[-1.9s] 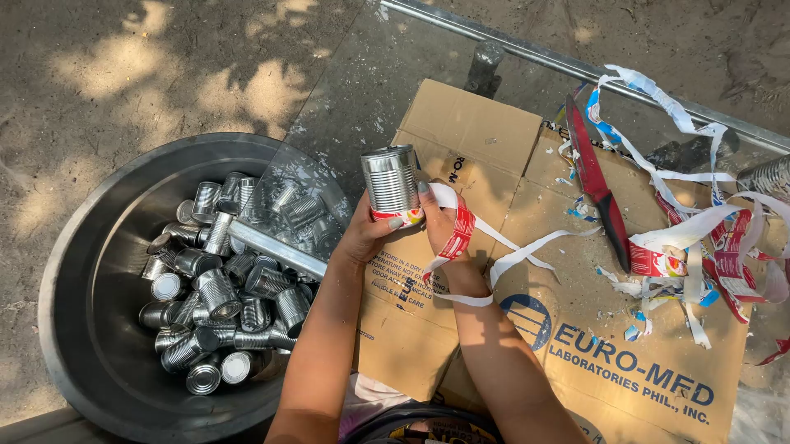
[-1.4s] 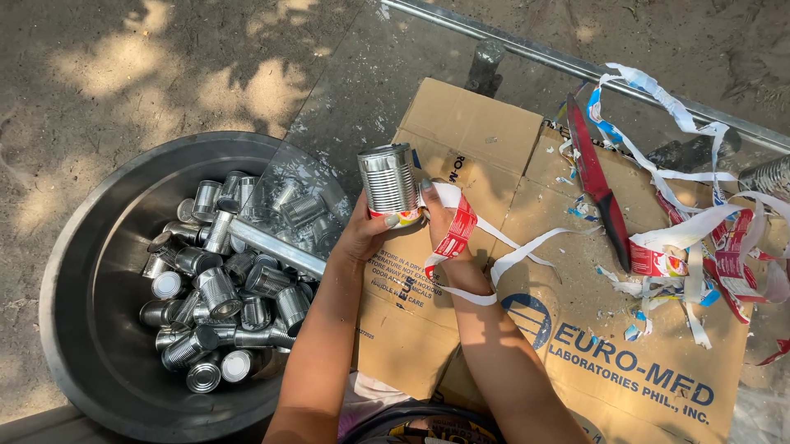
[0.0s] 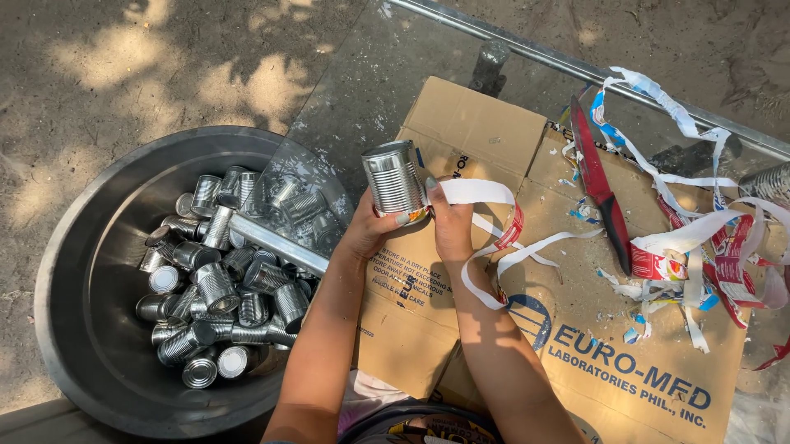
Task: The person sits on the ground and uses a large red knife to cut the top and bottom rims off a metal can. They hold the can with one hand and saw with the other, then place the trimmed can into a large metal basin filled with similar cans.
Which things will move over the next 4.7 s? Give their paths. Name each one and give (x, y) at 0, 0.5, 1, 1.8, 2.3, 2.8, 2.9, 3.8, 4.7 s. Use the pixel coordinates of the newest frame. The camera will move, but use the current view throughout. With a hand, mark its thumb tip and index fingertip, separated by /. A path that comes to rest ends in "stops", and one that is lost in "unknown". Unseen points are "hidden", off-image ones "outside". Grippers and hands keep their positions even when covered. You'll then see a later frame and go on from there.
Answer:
ribbed metal can: (395, 181) (392, 180) (419, 207) (460, 314) (461, 383) outside outside (461, 440) (426, 314)
long red and white label strip: (511, 215) (511, 214) (529, 248) (599, 409) outside outside outside outside (519, 343)
left hand: (407, 220)/(398, 185) (404, 216)/(398, 186) (427, 244)/(416, 203) (470, 378)/(463, 311) outside/(463, 389) outside/(463, 443) outside/(461, 442) outside/(467, 437) (430, 357)/(433, 300)
right hand: (428, 184)/(437, 187) (443, 174)/(446, 183) (475, 210)/(467, 223) (519, 340)/(510, 342) (510, 406)/(503, 399) outside outside outside (471, 335)/(461, 329)

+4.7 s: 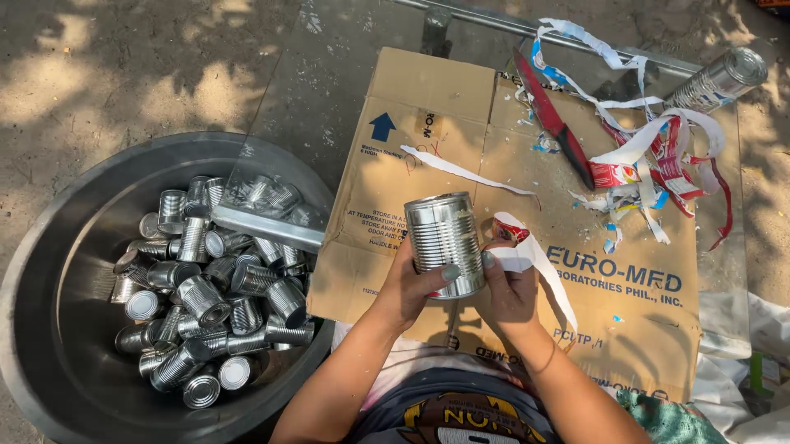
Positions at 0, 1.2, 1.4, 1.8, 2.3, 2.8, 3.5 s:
ribbed metal can: (444, 244) (367, 118) (367, 121) (377, 106) (409, 97) (404, 97) (396, 78)
long red and white label strip: (528, 249) (490, 80) (498, 91) (510, 91) (522, 88) (520, 92) (513, 96)
left hand: (462, 271)/(448, 229) (362, 121)/(363, 109) (360, 125)/(360, 113) (379, 77)/(355, 104) (405, 104)/(399, 91) (400, 102)/(391, 88) (384, 84)/(390, 68)
right hand: (486, 254)/(475, 253) (400, 120)/(396, 123) (402, 127)/(398, 123) (412, 113)/(408, 113) (438, 99)/(443, 98) stops

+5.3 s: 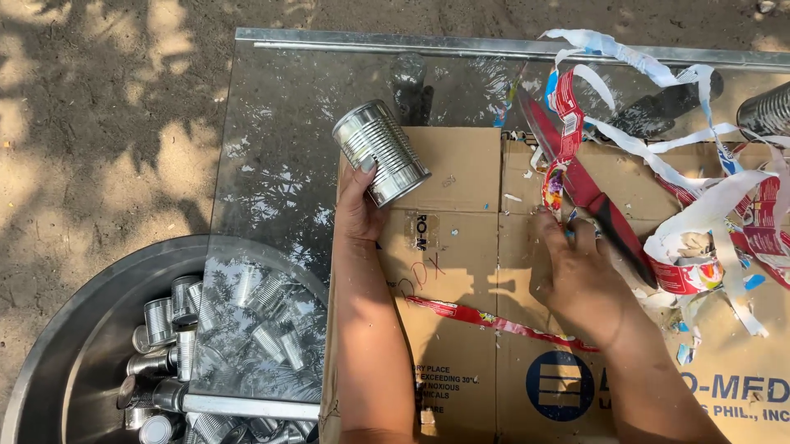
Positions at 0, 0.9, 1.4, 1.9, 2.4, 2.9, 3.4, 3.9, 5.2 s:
ribbed metal can: (380, 153) (379, 157) (381, 157) (385, 155) (395, 162) (414, 170) (414, 148) stops
long red and white label strip: (567, 130) (743, 179) stops
large red knife: (584, 189) (584, 189) (585, 188) (594, 143) (647, 25) (441, 76) (457, 71) (443, 59) (439, 74)
left hand: (372, 167)/(374, 145) (368, 169)/(367, 147) (374, 170)/(380, 143) (380, 169)/(382, 142) (393, 174)/(388, 142) (401, 166)/(393, 142) (394, 127)/(398, 114) (402, 111)/(411, 99) (393, 120)/(410, 131)
right hand: (554, 290)/(547, 215) outside (641, 232)/(610, 188) (618, 198)/(614, 185) (595, 91)/(600, 44) (472, 85)/(462, 72) (486, 92)/(479, 73) (459, 101)/(452, 71) (436, 126)/(443, 84)

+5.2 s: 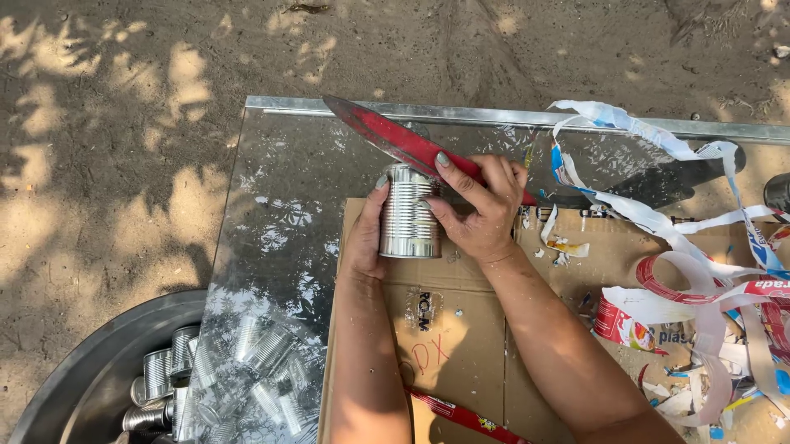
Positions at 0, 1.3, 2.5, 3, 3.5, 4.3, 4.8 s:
left hand: (383, 183)/(403, 189) (393, 183)/(399, 169) (389, 182)/(397, 171) stops

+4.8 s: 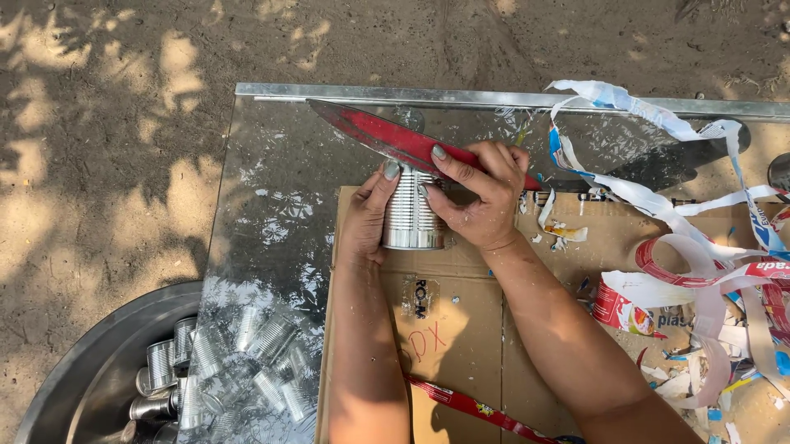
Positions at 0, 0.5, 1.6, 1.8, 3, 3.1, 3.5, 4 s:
right hand: (421, 189)/(428, 152) (423, 187)/(431, 146) (425, 186)/(430, 147) (428, 182)/(429, 146) (435, 184)/(427, 156) (438, 186)/(426, 153) (449, 186)/(428, 155) (456, 168)/(432, 149)

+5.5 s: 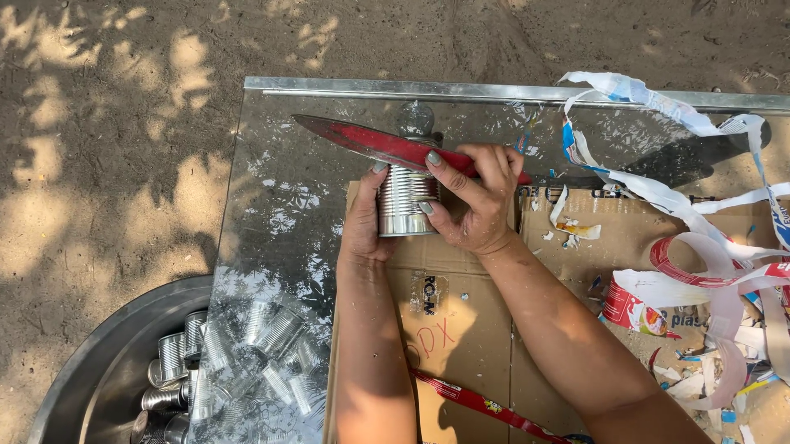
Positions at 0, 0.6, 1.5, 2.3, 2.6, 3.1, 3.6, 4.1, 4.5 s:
large red knife: (412, 152) (412, 148) (413, 149) (409, 147) (419, 150) (420, 144) (413, 147) (420, 149) (437, 137)
right hand: (421, 209)/(420, 156) (420, 195)/(417, 155) (423, 192)/(422, 156) (430, 182)/(416, 155) (446, 178)/(427, 149) (448, 168)/(430, 146) (443, 167)/(421, 152) (445, 169)/(423, 158) (458, 166)/(442, 141)

